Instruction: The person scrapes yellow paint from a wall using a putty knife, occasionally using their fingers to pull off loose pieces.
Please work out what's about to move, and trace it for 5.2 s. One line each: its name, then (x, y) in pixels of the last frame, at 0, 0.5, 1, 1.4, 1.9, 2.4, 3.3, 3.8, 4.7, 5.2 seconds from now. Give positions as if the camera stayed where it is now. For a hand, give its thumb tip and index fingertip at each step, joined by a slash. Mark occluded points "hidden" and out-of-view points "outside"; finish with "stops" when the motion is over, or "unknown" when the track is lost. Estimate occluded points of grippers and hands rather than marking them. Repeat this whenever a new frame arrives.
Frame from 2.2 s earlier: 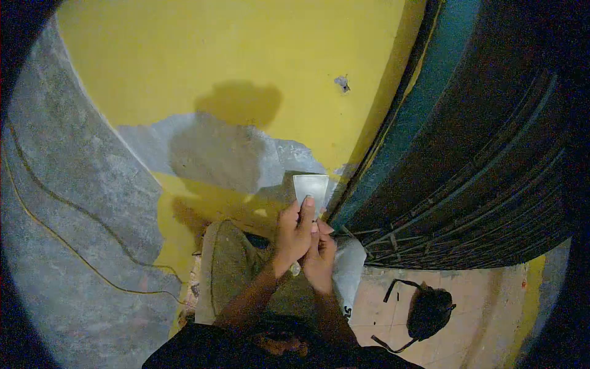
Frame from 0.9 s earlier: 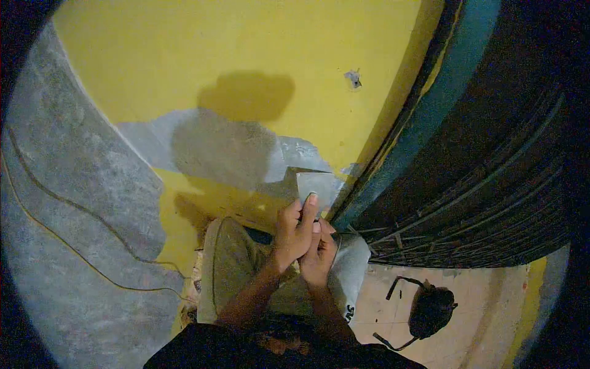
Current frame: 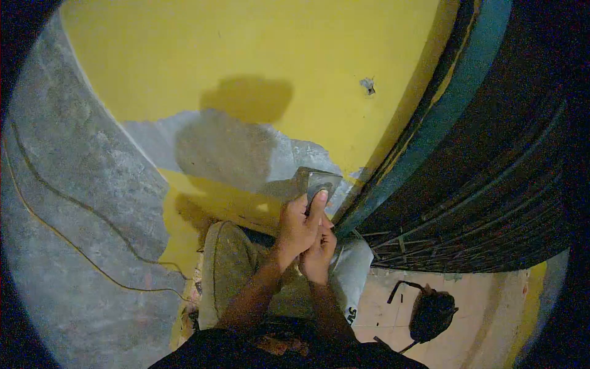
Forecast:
metal putty knife: (320, 196) (321, 195) (336, 187) (332, 200) (336, 199) (334, 194) (341, 194) (341, 192) (334, 188) (336, 160)
left hand: (324, 193)/(322, 210) (324, 192)/(324, 207) (338, 189)/(336, 204) (334, 202)/(337, 217) (336, 195)/(341, 209) (328, 193)/(334, 206) (341, 197)/(350, 215) (342, 186)/(351, 206) (335, 182)/(337, 208) (327, 163)/(330, 185)
right hand: (315, 225)/(306, 220) (309, 222)/(303, 219) (326, 216)/(320, 217) (333, 233)/(331, 221) (337, 227)/(338, 217) (330, 227)/(332, 218) (341, 224)/(336, 220) (342, 216)/(341, 207) (330, 212)/(319, 215) (328, 197)/(320, 197)

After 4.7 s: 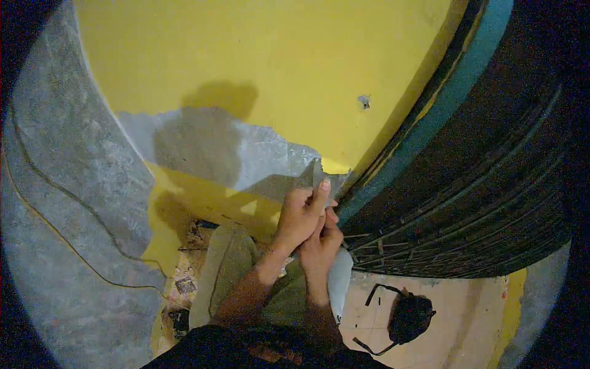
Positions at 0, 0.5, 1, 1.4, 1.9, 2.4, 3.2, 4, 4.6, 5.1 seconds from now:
metal putty knife: (327, 189) (333, 164) (319, 199) (333, 195) (335, 196) (339, 190) (339, 197) (346, 181) (343, 193) (340, 199)
left hand: (330, 183)/(329, 207) (327, 165)/(326, 186) (294, 199)/(293, 206) (332, 197)/(339, 208) (336, 199)/(341, 213) (343, 189)/(349, 208) (340, 201)/(343, 215) (343, 182)/(346, 202) (344, 197)/(343, 211) (343, 204)/(340, 215)
right hand: (322, 212)/(311, 215) (325, 196)/(316, 197) (314, 225)/(314, 225) (330, 223)/(318, 220) (333, 223)/(319, 222) (339, 217)/(331, 212) (336, 227)/(321, 226) (345, 212)/(331, 211) (340, 221)/(322, 225) (333, 229)/(320, 233)

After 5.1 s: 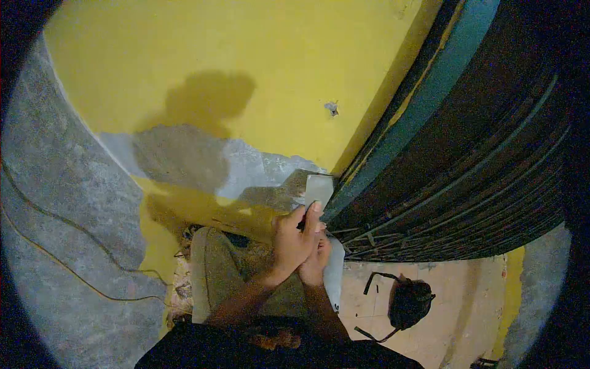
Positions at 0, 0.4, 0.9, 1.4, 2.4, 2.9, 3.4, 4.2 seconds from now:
metal putty knife: (317, 200) (319, 198) (323, 202) (330, 199) (321, 203) (326, 199) (317, 198) (321, 197)
left hand: (318, 207)/(317, 217) (320, 205)/(315, 216) (325, 211)/(319, 222) (325, 212)/(322, 218) (320, 211)/(319, 219) (322, 210)/(318, 218) (316, 200)/(321, 209) (324, 191)/(324, 212)
right hand: (313, 229)/(301, 233) (306, 226)/(299, 230) (309, 224)/(306, 222) (309, 217)/(308, 222) (300, 236)/(305, 222) (303, 227)/(306, 218) (316, 230)/(304, 231) (321, 223)/(312, 228)

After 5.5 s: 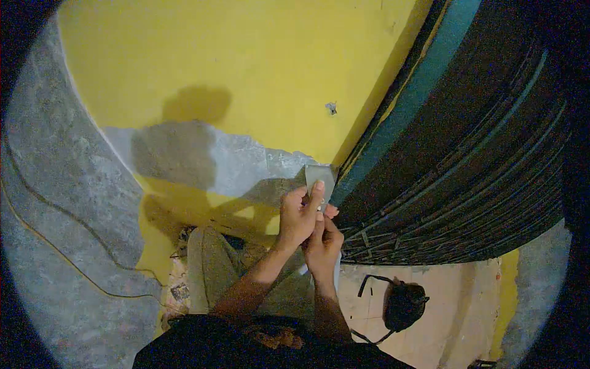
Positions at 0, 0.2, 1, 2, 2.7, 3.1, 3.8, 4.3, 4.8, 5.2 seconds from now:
metal putty knife: (320, 190) (320, 189) (314, 179) (313, 178) (223, 168) (289, 181) (295, 173) (234, 156) (272, 172) (272, 169)
left hand: (323, 184)/(323, 201) (323, 182)/(324, 200) (304, 177)/(318, 195) (311, 174)/(326, 189) (216, 192)/(244, 185) (273, 179)/(282, 182) (292, 171)/(305, 189) (215, 162)/(246, 168) (268, 168)/(275, 187) (268, 162)/(275, 183)
right hand: (319, 215)/(308, 217) (320, 214)/(308, 219) (322, 210)/(324, 203) (320, 209)/(324, 197) (233, 193)/(240, 189) (291, 210)/(284, 214) (297, 199)/(301, 192) (239, 184)/(242, 172) (272, 200)/(267, 203) (274, 196)/(270, 202)

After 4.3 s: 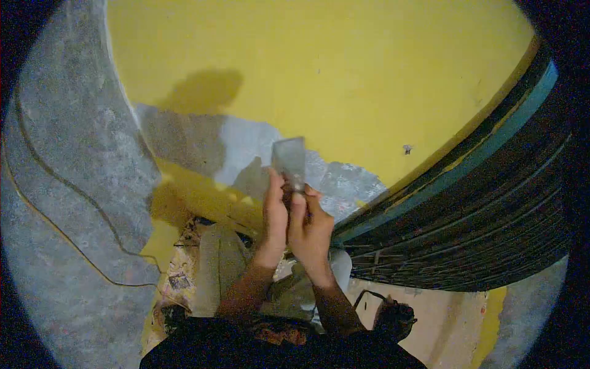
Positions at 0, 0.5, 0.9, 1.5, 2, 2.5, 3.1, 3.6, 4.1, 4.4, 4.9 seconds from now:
metal putty knife: (293, 168) (327, 189) (328, 186) (327, 185) (258, 153) (322, 194) (331, 189) (321, 165) (301, 180) (333, 190) (333, 188)
left hand: (272, 170)/(301, 180) (328, 186)/(326, 204) (328, 180)/(326, 200) (330, 176)/(332, 199) (244, 157)/(271, 165) (320, 192)/(320, 197) (333, 184)/(339, 197) (315, 161)/(332, 180) (273, 181)/(295, 175) (335, 189)/(337, 199) (335, 182)/(337, 198)
right hand: (299, 198)/(300, 186) (324, 217)/(315, 218) (327, 214)/(318, 217) (327, 211)/(320, 215) (272, 184)/(273, 171) (318, 226)/(322, 221) (333, 220)/(327, 225) (337, 196)/(335, 198) (312, 215)/(312, 209) (334, 226)/(340, 223) (343, 220)/(342, 227)

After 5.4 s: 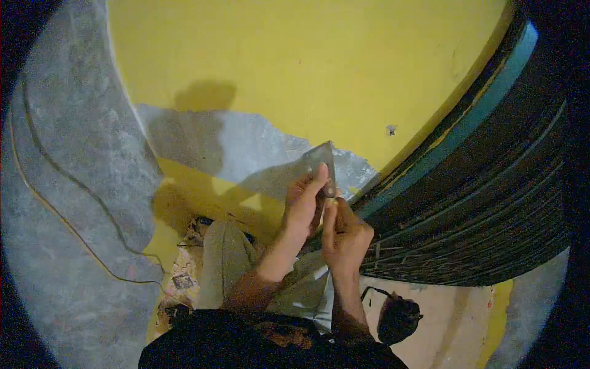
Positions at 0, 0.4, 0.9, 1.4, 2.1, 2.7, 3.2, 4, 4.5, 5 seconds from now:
metal putty knife: (324, 173) (295, 142) (326, 173) (304, 153) (318, 173) (318, 168) (287, 164) (312, 171) (312, 168) (299, 172)
left hand: (319, 163)/(324, 183) (294, 139)/(303, 157) (325, 170)/(330, 182) (308, 154)/(315, 167) (313, 168)/(318, 177) (313, 160)/(318, 178) (273, 156)/(286, 170) (311, 167)/(312, 181) (308, 154)/(313, 173) (289, 169)/(303, 178)
right hand: (328, 203)/(330, 206) (313, 175)/(317, 177) (336, 204)/(337, 206) (319, 184)/(323, 185) (316, 208)/(322, 209) (320, 197)/(314, 202) (301, 197)/(305, 188) (305, 204)/(302, 202) (306, 202)/(308, 201) (309, 207)/(314, 195)

